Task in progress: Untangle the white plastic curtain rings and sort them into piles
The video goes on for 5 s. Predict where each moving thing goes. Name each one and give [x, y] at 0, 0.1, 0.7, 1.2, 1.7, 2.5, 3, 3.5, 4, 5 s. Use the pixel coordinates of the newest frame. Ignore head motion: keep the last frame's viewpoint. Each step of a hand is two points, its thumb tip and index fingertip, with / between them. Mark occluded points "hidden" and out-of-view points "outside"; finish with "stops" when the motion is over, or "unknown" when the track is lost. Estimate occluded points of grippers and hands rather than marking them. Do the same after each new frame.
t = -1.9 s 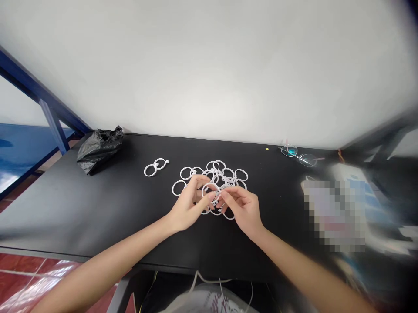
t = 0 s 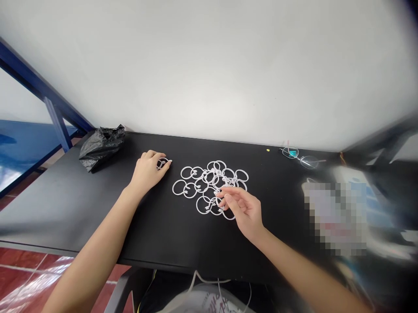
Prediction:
white plastic curtain ring: [180, 187] [180, 187] [192, 184] [211, 197] [212, 197] [182, 170] [169, 169] [159, 174] stops
white plastic curtain ring: [190, 190] [190, 190] [190, 190] [190, 190] [190, 190] [190, 190] [190, 190] [185, 192] [199, 205] [208, 205]
left hand: [169, 162]/[166, 157] [170, 163]/[171, 156] [198, 184]/[199, 187] [208, 198]/[221, 194] [219, 209]/[221, 186] [190, 172]/[188, 163] [173, 166]/[171, 161] [183, 187]/[189, 190] [212, 203]/[210, 201] [213, 203]/[217, 199]
right hand: [226, 196]/[220, 191] [226, 197]/[221, 192] [228, 193]/[222, 191] [232, 189]/[230, 182] [221, 200]/[222, 196] [226, 194]/[227, 178] [230, 191]/[225, 188] [230, 191]/[224, 190] [213, 208]/[207, 205] [218, 204]/[212, 199]

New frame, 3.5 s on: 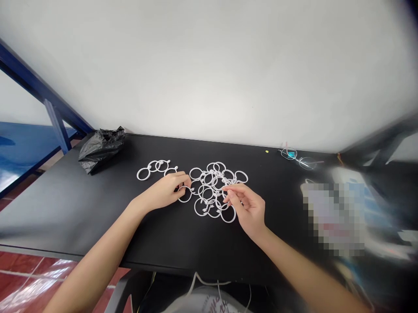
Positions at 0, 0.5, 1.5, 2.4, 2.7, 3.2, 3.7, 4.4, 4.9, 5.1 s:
white plastic curtain ring: [185, 194] [200, 206] [209, 206] [169, 175] [164, 173] [162, 177] stops
white plastic curtain ring: hidden hidden hidden [195, 186] [195, 186] [195, 187] [204, 186] [208, 194] stops
left hand: [183, 188]/[189, 191] [212, 204]/[210, 202] [213, 204]/[217, 200] [175, 168]/[179, 170] [174, 166]/[174, 167] [196, 182]/[200, 182] [207, 190]/[211, 189] [207, 198]/[217, 182] [214, 198]/[215, 184] [213, 199]/[215, 188]
right hand: [230, 192]/[224, 191] [214, 209]/[207, 206] [218, 205]/[212, 200] [231, 191]/[226, 183] [231, 190]/[225, 189] [231, 191]/[224, 190] [225, 194]/[223, 185] [235, 188]/[235, 183] [223, 195]/[221, 192] [223, 197]/[221, 196]

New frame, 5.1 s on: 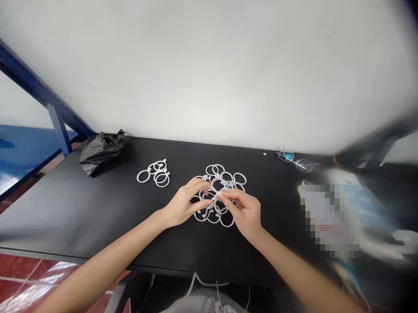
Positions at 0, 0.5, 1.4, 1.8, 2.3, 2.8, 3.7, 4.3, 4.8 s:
white plastic curtain ring: [209, 195] [161, 163] stops
white plastic curtain ring: hidden [192, 204] [195, 194] [208, 198] [207, 204] [204, 210] [174, 172] [172, 172] [171, 172]
left hand: [212, 201]/[214, 189] [165, 164]/[159, 155] [195, 187]/[194, 191] [205, 197]/[209, 194] [212, 203]/[216, 193] [215, 218]/[206, 212] [185, 171]/[178, 168] [192, 181]/[190, 174] [200, 189]/[199, 185]
right hand: [221, 198]/[219, 197] [230, 192]/[225, 186] [230, 193]/[224, 189] [216, 205]/[216, 193] [218, 208]/[213, 206] [215, 209]/[208, 206] [221, 205]/[216, 195] stops

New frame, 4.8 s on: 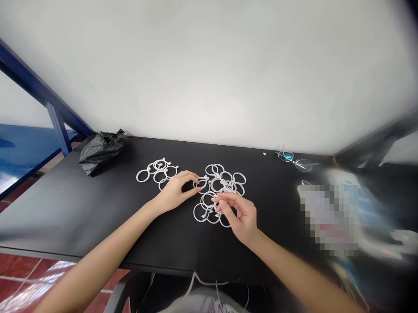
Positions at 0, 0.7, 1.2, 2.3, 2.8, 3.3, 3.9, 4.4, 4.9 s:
white plastic curtain ring: [199, 183] [206, 197] [202, 199] hidden hidden [166, 187] stops
white plastic curtain ring: hidden hidden hidden [203, 186] [208, 187] [210, 200] [205, 195] [176, 167] [174, 172]
left hand: [200, 188]/[199, 184] [206, 201]/[209, 190] [208, 197]/[210, 195] [193, 189]/[201, 180] [202, 191]/[200, 193] [207, 204]/[206, 201] [211, 199]/[212, 194] [181, 169]/[179, 163] [186, 175]/[186, 169]
right hand: [221, 202]/[216, 197] [218, 200]/[214, 198] [219, 202]/[210, 197] [221, 200]/[216, 189] [222, 198]/[219, 186] [219, 193]/[218, 195] [218, 196]/[217, 195] [226, 192]/[225, 179] [227, 191]/[224, 186]

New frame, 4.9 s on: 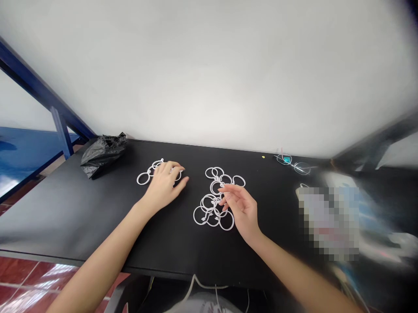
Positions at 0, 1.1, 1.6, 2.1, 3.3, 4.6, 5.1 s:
white plastic curtain ring: hidden [207, 195] [205, 197] [187, 175] [174, 170] [174, 170] hidden
white plastic curtain ring: [201, 215] [201, 215] [201, 215] [201, 215] [200, 211] [204, 205] [174, 174]
left hand: [187, 178]/[186, 172] [205, 202]/[204, 190] [205, 205]/[198, 197] [188, 180]/[185, 180] [200, 203]/[200, 206] [212, 210]/[208, 205] [186, 178]/[178, 175]
right hand: [226, 194]/[223, 189] [218, 200]/[214, 194] [219, 200]/[215, 198] [229, 193]/[222, 184] [209, 212]/[205, 212] [214, 208]/[210, 211] [212, 208]/[210, 204]

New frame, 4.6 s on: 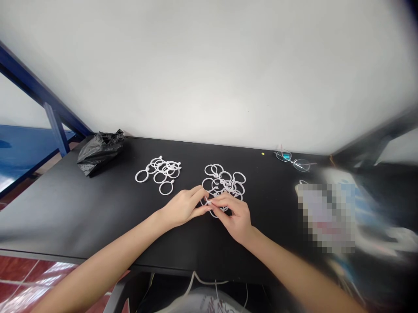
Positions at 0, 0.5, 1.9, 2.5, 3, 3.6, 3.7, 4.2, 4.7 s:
white plastic curtain ring: [203, 202] [173, 171] [174, 163] stops
white plastic curtain ring: hidden [207, 200] [207, 198] [200, 192] [166, 168] stops
white plastic curtain ring: hidden hidden hidden [208, 202] [208, 202] [208, 202] [207, 202] [207, 201] [199, 203]
left hand: [212, 207]/[207, 202] [185, 175]/[177, 172] [210, 205]/[212, 188] [203, 200]/[205, 186] [172, 166]/[167, 159] [177, 169]/[176, 163] [188, 177]/[190, 171] [207, 200]/[197, 204] [206, 201]/[200, 205]
right hand: [213, 205]/[210, 208] [211, 205]/[209, 201] [220, 199]/[217, 195] [217, 205]/[215, 192] [219, 203]/[215, 194] [207, 211]/[204, 212] [208, 210]/[203, 214] [212, 206]/[210, 204] [210, 205]/[210, 198]

